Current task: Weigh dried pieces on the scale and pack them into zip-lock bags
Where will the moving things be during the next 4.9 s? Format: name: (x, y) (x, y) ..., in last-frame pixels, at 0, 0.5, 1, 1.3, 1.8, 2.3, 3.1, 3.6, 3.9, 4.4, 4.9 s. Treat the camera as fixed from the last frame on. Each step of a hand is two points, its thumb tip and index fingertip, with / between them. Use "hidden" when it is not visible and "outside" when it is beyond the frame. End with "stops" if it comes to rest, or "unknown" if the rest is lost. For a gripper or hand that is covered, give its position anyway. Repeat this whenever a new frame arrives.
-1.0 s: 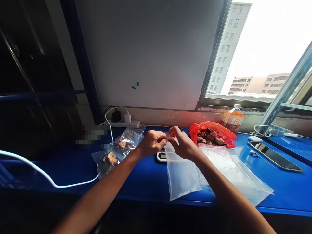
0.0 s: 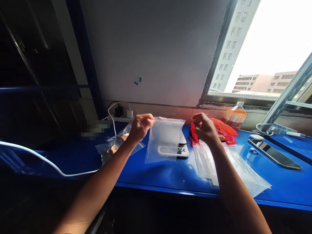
clear zip-lock bag: (164, 140) (180, 140) (217, 158) (225, 162) stops
clear zip-lock bag: (125, 141) (125, 141) (125, 141) (125, 141) (133, 140) (164, 150) (165, 165) (167, 163) (161, 170) (188, 180) (179, 174)
dark brown dried pieces: (124, 138) (124, 138) (124, 138) (124, 138) (128, 142) (156, 151) (160, 166) (164, 165) (161, 173) (189, 191) (179, 185)
left hand: (152, 122)/(149, 129) (150, 121)/(152, 126) (140, 120)/(142, 123) (141, 129)/(144, 127) (139, 131)/(141, 131) (163, 126)/(164, 128) (176, 140)/(175, 142) (173, 137)/(173, 137) (174, 140)/(174, 140) (178, 149)/(174, 148) (173, 139)/(169, 143)

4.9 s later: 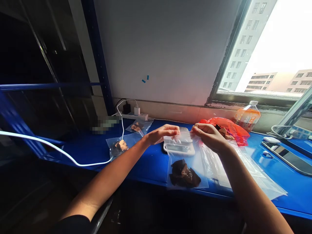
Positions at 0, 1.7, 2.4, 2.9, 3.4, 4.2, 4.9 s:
clear zip-lock bag: (185, 162) (256, 125) (224, 115) (223, 117) (227, 111) (194, 114) (194, 150)
dark brown dried pieces: (184, 175) (269, 128) (225, 116) (219, 125) hidden hidden hidden
left hand: (179, 135)/(175, 138) (179, 135)/(182, 130) (161, 145)/(163, 135) (160, 137)/(161, 128) (170, 125)/(170, 120) (171, 124)/(172, 125) (175, 132)/(172, 133)
right hand: (192, 129)/(196, 137) (263, 130)/(269, 125) (236, 111)/(228, 106) (239, 111)/(228, 108) (242, 100)/(235, 98) (204, 121)/(206, 119) (205, 126)/(202, 124)

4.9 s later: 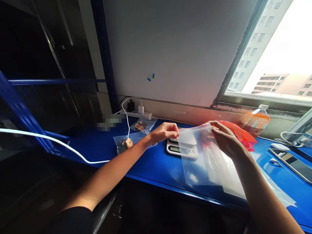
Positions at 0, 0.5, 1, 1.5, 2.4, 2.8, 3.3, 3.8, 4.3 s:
clear zip-lock bag: (201, 156) (186, 181) (187, 180) (186, 171) (174, 155) (168, 149) (169, 150) (164, 130) (177, 142)
left hand: (180, 134)/(177, 135) (189, 144)/(187, 146) (189, 145)/(187, 147) (184, 141)/(185, 143) (178, 130)/(179, 134) (173, 123)/(172, 125) (173, 126)/(173, 128) (158, 112)/(158, 113) (169, 122)/(169, 123)
right hand: (212, 130)/(208, 127) (192, 144)/(188, 136) (190, 145)/(187, 136) (187, 141)/(187, 138) (188, 137)/(189, 138) (190, 138)/(190, 140) (191, 139)/(190, 141) (199, 136)/(199, 139) (194, 136)/(196, 140)

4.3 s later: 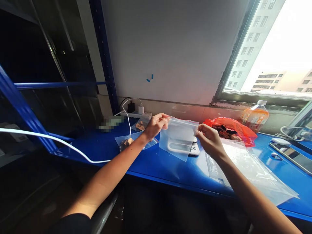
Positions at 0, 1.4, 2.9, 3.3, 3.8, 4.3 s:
clear zip-lock bag: (178, 138) (235, 155) stops
clear zip-lock bag: (131, 143) (139, 143) (159, 144) (163, 148) (165, 152) (165, 156)
tan and brown dried pieces: (128, 142) hidden (156, 144) (157, 148) (158, 150) (160, 153)
left hand: (169, 119)/(169, 120) (151, 141)/(156, 139) (174, 138)/(174, 138) (179, 139)/(178, 138) (181, 138)/(178, 141) (181, 136)/(179, 138)
right hand: (195, 132)/(196, 135) (252, 135)/(255, 136) (181, 130)/(185, 133) (179, 136)/(183, 131) (182, 138)/(184, 134) (184, 136)/(184, 130)

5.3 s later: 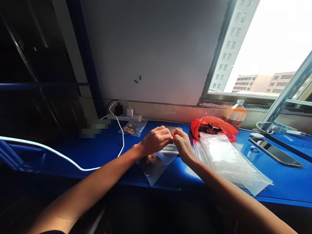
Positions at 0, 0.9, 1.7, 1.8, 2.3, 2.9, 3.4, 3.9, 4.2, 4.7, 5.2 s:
clear zip-lock bag: (156, 161) (156, 161) (156, 163) (156, 162) (157, 161) (156, 161) (156, 158) (162, 159) (166, 121) (188, 118) (210, 128)
tan and brown dried pieces: (151, 159) (151, 159) (152, 160) (152, 160) (152, 160) (152, 160) (157, 166) (162, 168) (171, 133) (193, 134) (214, 142)
left hand: (173, 141)/(171, 142) (173, 142)/(170, 143) (174, 142)/(171, 144) (174, 142)/(171, 144) (174, 143)/(171, 145) (172, 142)/(169, 145) (165, 135)/(166, 135) (161, 133)/(159, 133) (151, 106)/(149, 107) (167, 96)/(161, 97) (178, 119)/(174, 117)
right hand: (175, 138)/(174, 140) (175, 138)/(176, 138) (174, 140)/(176, 142) (174, 139)/(176, 142) (173, 139)/(174, 141) (172, 140)/(176, 144) (166, 136)/(170, 140) (170, 132)/(174, 137) (191, 131)/(190, 127) (210, 135)/(191, 129) (222, 139)/(219, 134)

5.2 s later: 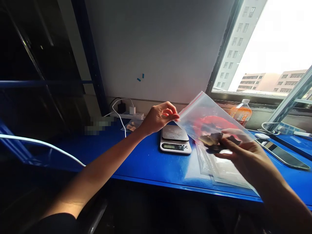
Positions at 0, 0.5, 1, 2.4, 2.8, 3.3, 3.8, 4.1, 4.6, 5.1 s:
clear zip-lock bag: (213, 127) (231, 126) (214, 117) (192, 115) (182, 124) (186, 121) (186, 121) (184, 122) stops
left hand: (180, 118)/(176, 116) (149, 119)/(156, 118) (147, 119)/(155, 117) (149, 123)/(160, 119) (152, 125)/(163, 122) (158, 133)/(168, 129) (159, 133)/(169, 132) stops
right hand: (225, 138)/(222, 133) (249, 128)/(243, 121) (220, 109)/(220, 104) (203, 106)/(208, 113) (194, 116)/(193, 121) (198, 116)/(197, 121) (198, 117)/(197, 121) (197, 118)/(196, 122) stops

